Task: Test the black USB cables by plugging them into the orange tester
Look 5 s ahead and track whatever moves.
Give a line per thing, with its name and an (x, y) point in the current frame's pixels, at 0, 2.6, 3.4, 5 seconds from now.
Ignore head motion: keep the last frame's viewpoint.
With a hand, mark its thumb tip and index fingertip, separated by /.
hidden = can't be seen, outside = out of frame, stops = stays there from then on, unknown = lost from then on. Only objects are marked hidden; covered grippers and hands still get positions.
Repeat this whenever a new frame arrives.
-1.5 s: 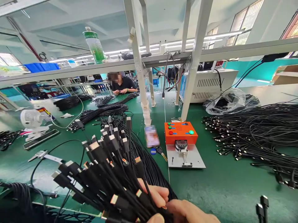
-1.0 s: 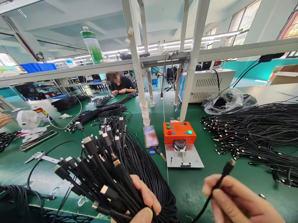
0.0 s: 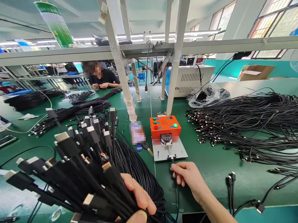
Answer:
bundle of black USB cables: (95, 177) (109, 170) (102, 172) (128, 157)
black USB cable: (176, 173) hidden (223, 192) (223, 192)
black USB cable: hidden (195, 175) (178, 175) hidden
left hand: (131, 198)/(133, 188) (123, 177)/(136, 176) (126, 188)/(130, 182) (168, 179)/(163, 165)
right hand: (172, 164)/(170, 171) (188, 167)/(187, 177) (173, 159)/(173, 168) (196, 144)/(187, 145)

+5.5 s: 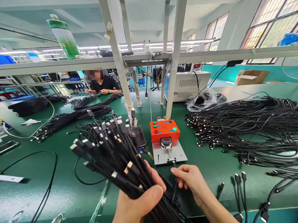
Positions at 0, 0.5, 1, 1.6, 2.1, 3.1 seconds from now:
bundle of black USB cables: (126, 167) (133, 164) (122, 175) (129, 176) (129, 172) (140, 169)
black USB cable: (176, 180) (226, 175) (192, 177) (179, 176) (178, 174) hidden
left hand: (160, 185)/(151, 168) (153, 172)/(147, 156) (145, 191)/(141, 173) (160, 202)/(151, 184) (161, 201)/(150, 182) (175, 193)/(165, 176)
right hand: (174, 165)/(178, 175) (237, 160)/(228, 159) (190, 167)/(188, 169) (172, 166)/(174, 172) (172, 164)/(174, 172) (209, 184)/(207, 165)

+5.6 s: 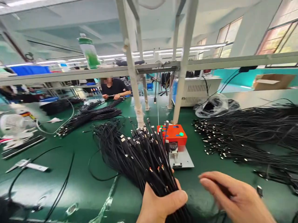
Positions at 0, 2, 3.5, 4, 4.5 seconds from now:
bundle of black USB cables: (149, 167) (143, 172) stops
black USB cable: hidden hidden (195, 178) (186, 182) (184, 180)
left hand: (184, 194)/(172, 173) (165, 196)/(166, 186) (171, 201)/(164, 182) unknown
right hand: (203, 188)/(203, 186) (178, 168)/(178, 177) (190, 167)/(188, 174) (181, 171)/(184, 181) (179, 168)/(181, 178)

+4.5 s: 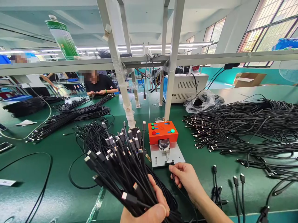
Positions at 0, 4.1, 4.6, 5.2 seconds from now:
bundle of black USB cables: (129, 177) (128, 176) (131, 175) (144, 171)
left hand: (159, 205)/(155, 180) (159, 210)/(155, 185) (160, 207)/(157, 183) outside/(173, 173)
right hand: (170, 166)/(172, 175) (169, 166)/(169, 174) (168, 166)/(168, 174) (180, 190)/(184, 191)

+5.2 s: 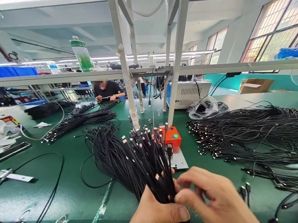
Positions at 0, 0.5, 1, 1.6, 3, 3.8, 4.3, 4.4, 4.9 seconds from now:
bundle of black USB cables: (149, 170) (142, 169) (133, 171) (132, 170) (130, 173) (136, 171) (139, 174) (136, 174) (132, 175)
black USB cable: hidden (204, 176) (184, 180) (178, 181) (180, 185) (182, 189) hidden hidden hidden
black USB cable: hidden hidden hidden hidden hidden hidden (196, 209) (201, 198) (201, 169)
left hand: (190, 219)/(175, 174) (170, 190)/(161, 171) (151, 192)/(149, 170) (152, 193)/(151, 170) (146, 187)/(145, 170) (153, 183)/(150, 171) (161, 189)/(156, 171) (159, 194)/(153, 173) (157, 196)/(151, 176)
right hand: (182, 189)/(186, 191) (205, 161)/(203, 168) (180, 174)/(181, 183) (175, 173)/(174, 180) (173, 172)/(175, 178) (181, 185)/(182, 190) (197, 206)/outside (203, 187)/(196, 193) (203, 159)/(196, 162)

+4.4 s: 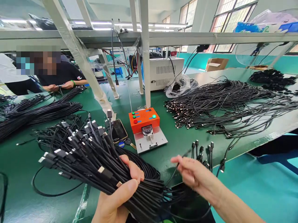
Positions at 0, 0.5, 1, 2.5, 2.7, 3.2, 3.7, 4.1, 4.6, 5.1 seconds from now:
bundle of black USB cables: (102, 170) (97, 173) stops
black USB cable: (178, 165) (177, 141) (160, 157) stops
left hand: (135, 180)/(127, 161) (131, 184)/(125, 165) (127, 183)/(124, 165) (130, 184)/(125, 164) (130, 185)/(125, 163) (129, 185)/(125, 165) (130, 185)/(125, 164) (127, 186)/(126, 164) (130, 187)/(125, 164) (132, 186)/(126, 164)
right hand: (179, 156)/(173, 162) (177, 132)/(172, 136) (155, 152)/(159, 159) (153, 150)/(156, 158) (153, 150)/(156, 157) (152, 150)/(157, 157) (153, 150)/(157, 156) (154, 153)/(158, 158) (154, 152)/(155, 159) (154, 149)/(153, 156)

